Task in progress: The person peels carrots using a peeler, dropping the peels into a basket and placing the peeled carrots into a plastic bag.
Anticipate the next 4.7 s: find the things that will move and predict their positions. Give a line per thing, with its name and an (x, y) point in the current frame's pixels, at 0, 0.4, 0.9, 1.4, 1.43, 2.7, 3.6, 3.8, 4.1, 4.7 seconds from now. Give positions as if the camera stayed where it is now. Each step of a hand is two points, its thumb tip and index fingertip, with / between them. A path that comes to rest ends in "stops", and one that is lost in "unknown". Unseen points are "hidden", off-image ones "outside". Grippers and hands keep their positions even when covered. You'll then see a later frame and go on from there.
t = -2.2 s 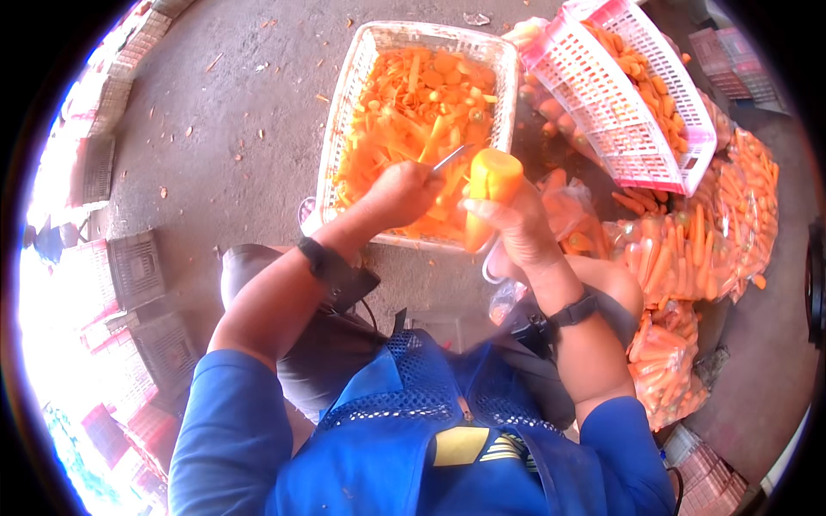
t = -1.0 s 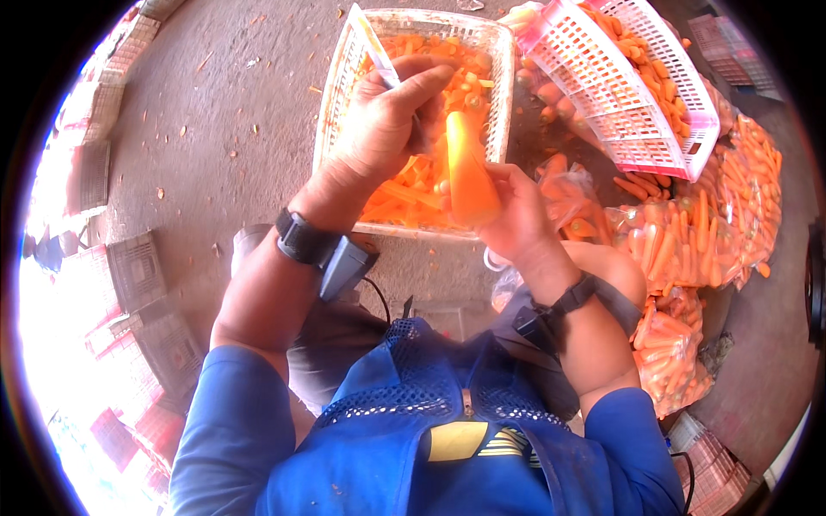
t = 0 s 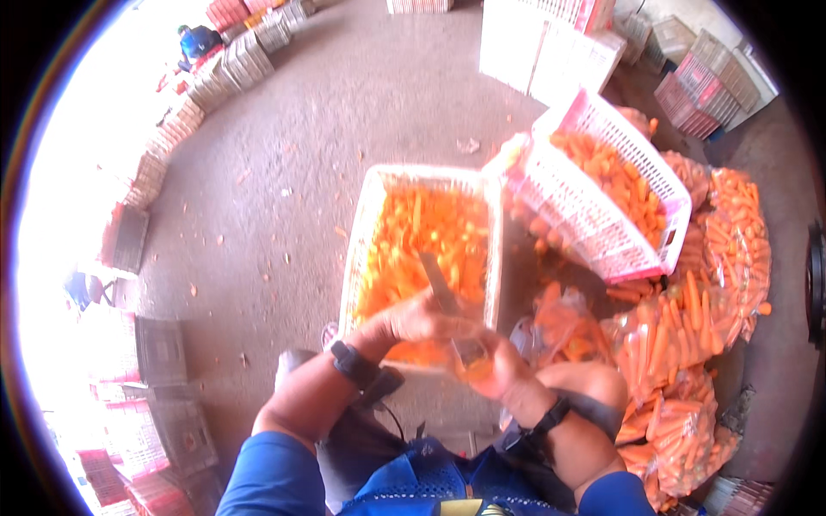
metal peeler knife: (447, 301) (435, 290) (410, 243) (414, 253) (409, 253) (426, 276) (443, 298) (442, 299) (408, 256) (393, 235)
large thick carrot: (475, 359) (466, 352) (486, 299) (468, 329) (467, 332) (469, 339) (477, 321) (469, 349) (460, 339) (475, 316)
left hand: (468, 335)/(475, 328) (456, 292)/(453, 299) (444, 254)/(442, 260) (444, 271)/(441, 275) (437, 261)/(433, 269) (454, 287)/(452, 291) (468, 319)/(469, 316) (475, 334)/(477, 328) (433, 262)/(428, 271) (425, 241)/(423, 245)
right hand: (473, 322)/(451, 308) (478, 330)/(454, 333) (505, 287)/(477, 289) (483, 307)/(453, 311) (482, 310)/(452, 317) (483, 303)/(452, 309) (490, 297)/(461, 295) (475, 305)/(451, 302) (473, 310)/(444, 319) (493, 297)/(464, 301)

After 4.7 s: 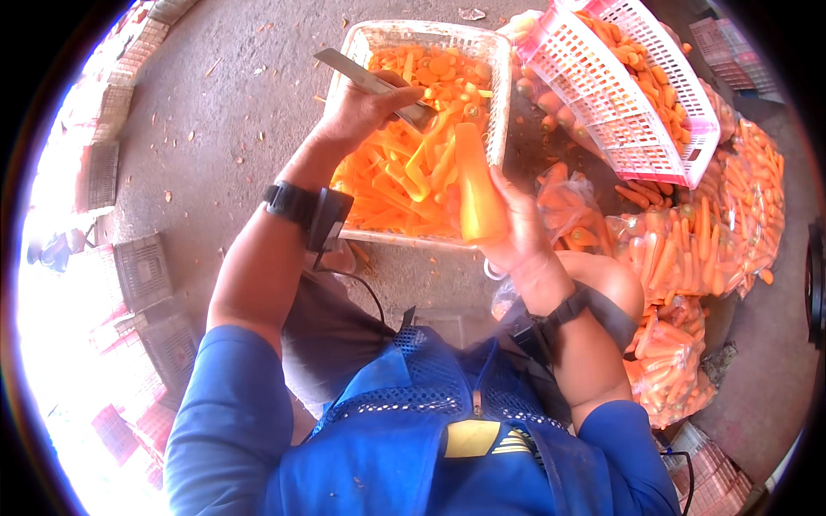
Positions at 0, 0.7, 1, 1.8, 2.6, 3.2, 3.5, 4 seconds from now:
metal peeler knife: (377, 86) (360, 94) (364, 81) (361, 83) (435, 154) (355, 79) (389, 97) (426, 135)
large thick carrot: (476, 184) (447, 224) (472, 189) (469, 189) (465, 214) (462, 186) (472, 181) (467, 212)
left hand: (418, 93)/(415, 99) (402, 107)/(398, 113) (404, 89)/(400, 96) (400, 91)/(392, 94) (473, 184)/(468, 184) (391, 80)/(390, 86) (434, 109)/(433, 119) (459, 153)/(455, 156)
right hand: (499, 164)/(463, 166) (471, 189)/(427, 204) (493, 171)/(453, 175) (492, 171)/(449, 177) (481, 176)/(441, 175) (489, 176)/(446, 177) (502, 164)/(461, 163) (484, 170)/(442, 174)

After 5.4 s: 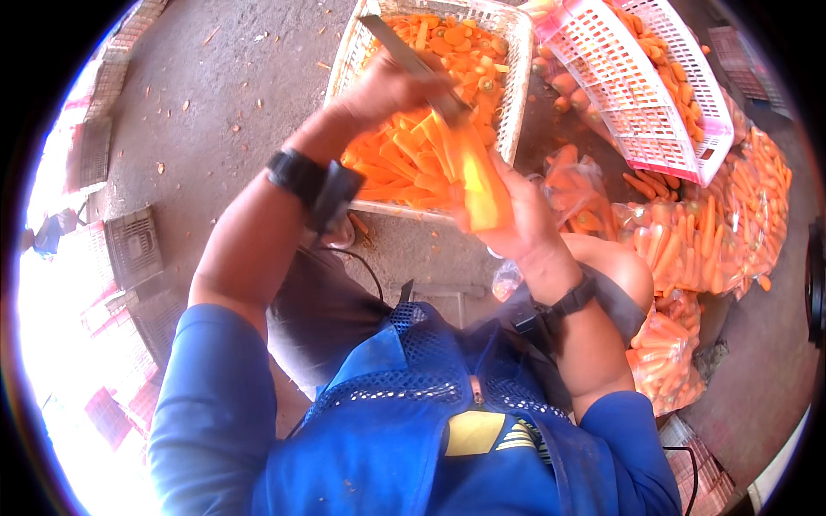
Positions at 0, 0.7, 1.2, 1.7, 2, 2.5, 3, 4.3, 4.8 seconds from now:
metal peeler knife: (416, 68) (426, 90) (393, 66) (444, 110) (452, 119) (464, 129) (457, 131) (432, 115) (428, 128)
large thick carrot: (478, 178) (489, 172) (494, 159) (498, 155) (503, 153) (503, 158) (493, 166) (490, 174) (510, 153)
left hand: (451, 84)/(450, 86) (466, 102)/(460, 116) (435, 66)/(431, 77) (494, 121)/(485, 132) (507, 142)/(497, 146) (517, 150)/(506, 153) (511, 154)/(500, 158) (486, 135)/(482, 139) (476, 143)/(471, 151)
right hand: (500, 155)/(465, 156) (510, 150)/(474, 147) (523, 140)/(487, 142) (522, 135)/(483, 132) (528, 131)/(484, 126) (525, 135)/(472, 131) (517, 140)/(468, 135) (515, 149)/(460, 149) (534, 137)/(499, 127)

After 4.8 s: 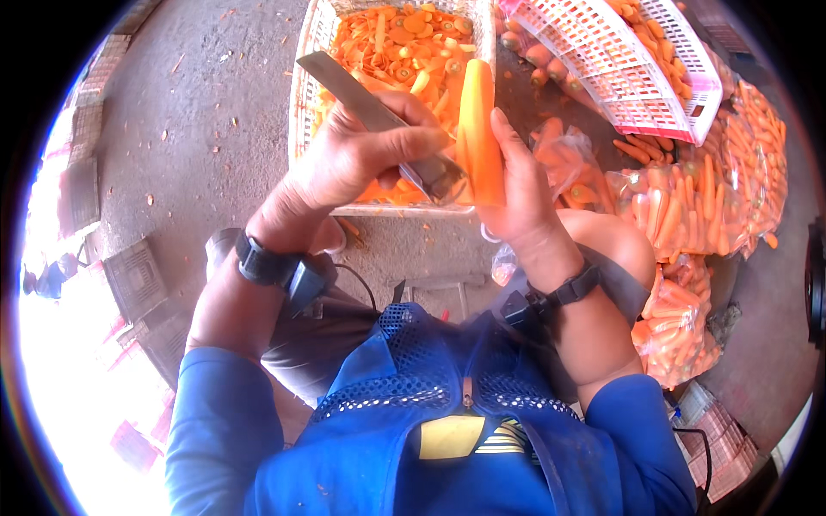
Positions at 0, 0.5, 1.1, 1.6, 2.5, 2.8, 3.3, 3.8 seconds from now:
metal peeler knife: (381, 124) (373, 122) (383, 142) (331, 85) (380, 126) (294, 85) (381, 151) (388, 153)
large thick carrot: (479, 134) (461, 149) (464, 140) (451, 158) (448, 160) (455, 151) (463, 139) (462, 139)
left hand: (434, 131)/(432, 140) (431, 140)/(427, 144) (443, 170)/(438, 174) (394, 97)/(396, 103) (427, 148)/(425, 147) (347, 68)/(355, 75) (433, 180)/(431, 174) (444, 184)/(439, 185)
right hand: (502, 114)/(462, 108) (487, 123)/(440, 126) (490, 115)/(439, 113) (480, 130)/(428, 139) (471, 132)/(420, 139) (482, 124)/(431, 144) (488, 118)/(446, 122) (487, 115)/(441, 117)

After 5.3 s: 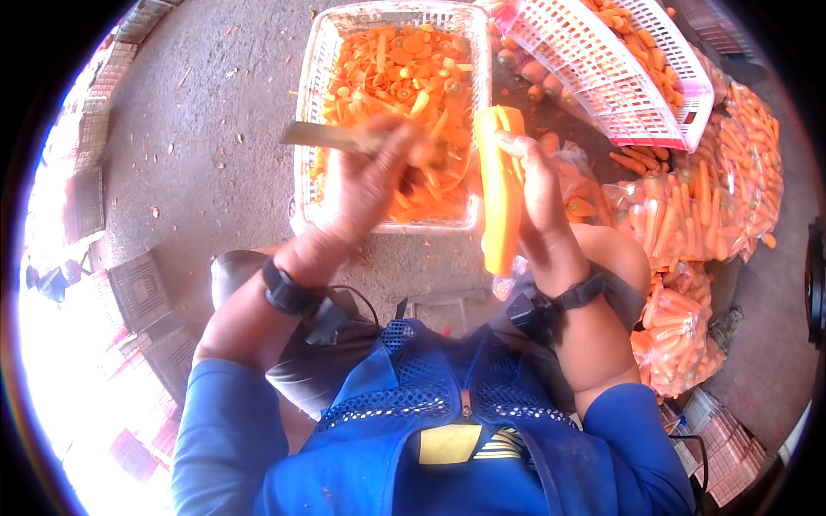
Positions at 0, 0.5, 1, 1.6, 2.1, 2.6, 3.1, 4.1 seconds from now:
metal peeler knife: (361, 142) (371, 131) (375, 130) (365, 120) (345, 115) (327, 82) (387, 143) (596, 48)
large thick carrot: (499, 187) (468, 221) (469, 227) (469, 223) (467, 223) (472, 188) (457, 164) (682, 106)
left hand: (414, 134)/(421, 136) (433, 145)/(437, 126) (431, 149)/(437, 133) (417, 128)/(424, 115) (397, 116)/(402, 107) (364, 84)/(366, 85) (416, 150)/(405, 152) (587, 64)/(585, 58)
right hand: (502, 139)/(483, 129) (447, 199)/(420, 169) (446, 201)/(427, 179) (478, 150)/(431, 177) (474, 153)/(424, 184) (495, 125)/(457, 130) (449, 147)/(436, 157) (666, 136)/(664, 128)

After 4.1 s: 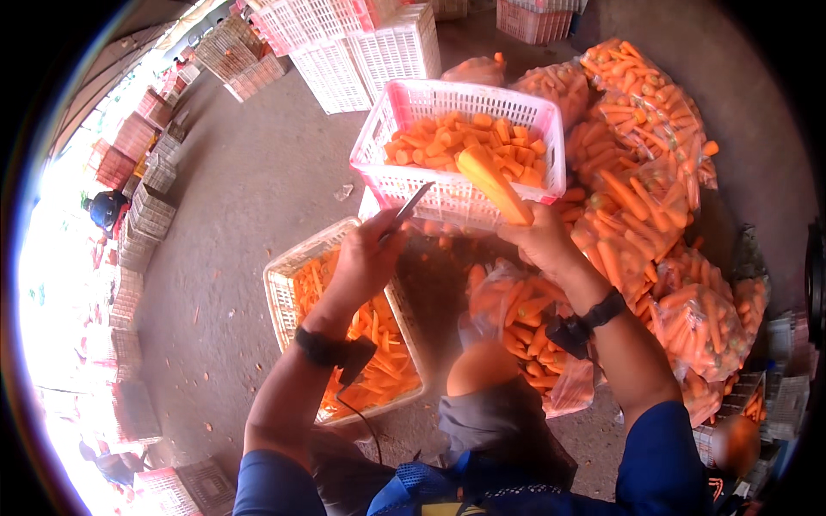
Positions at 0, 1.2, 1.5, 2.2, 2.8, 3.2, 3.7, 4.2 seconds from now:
metal peeler knife: (404, 213) (421, 206) (319, 317) (331, 326) (344, 319) (314, 319) (336, 357) (347, 355)
large thick carrot: (494, 184) (520, 156) hidden hidden hidden hidden hidden hidden
long tapered carrot: hidden hidden hidden (557, 336) (571, 296) (386, 340) (370, 352) (372, 361)
left hand: (404, 234)/(404, 227) (424, 219)/(419, 224) (327, 325)/(329, 331) (339, 338)/(343, 338) (353, 333)/(358, 331) (326, 335)/(332, 333) (332, 366)/(332, 362) (344, 362)/(344, 356)
right hand: (498, 226)/(497, 217) (527, 170)/(536, 151) (576, 266)/(577, 264) (553, 369)/(564, 362) (602, 272)/(593, 269) (362, 334)/(367, 318) (356, 362)/(355, 340) (358, 371)/(353, 348)

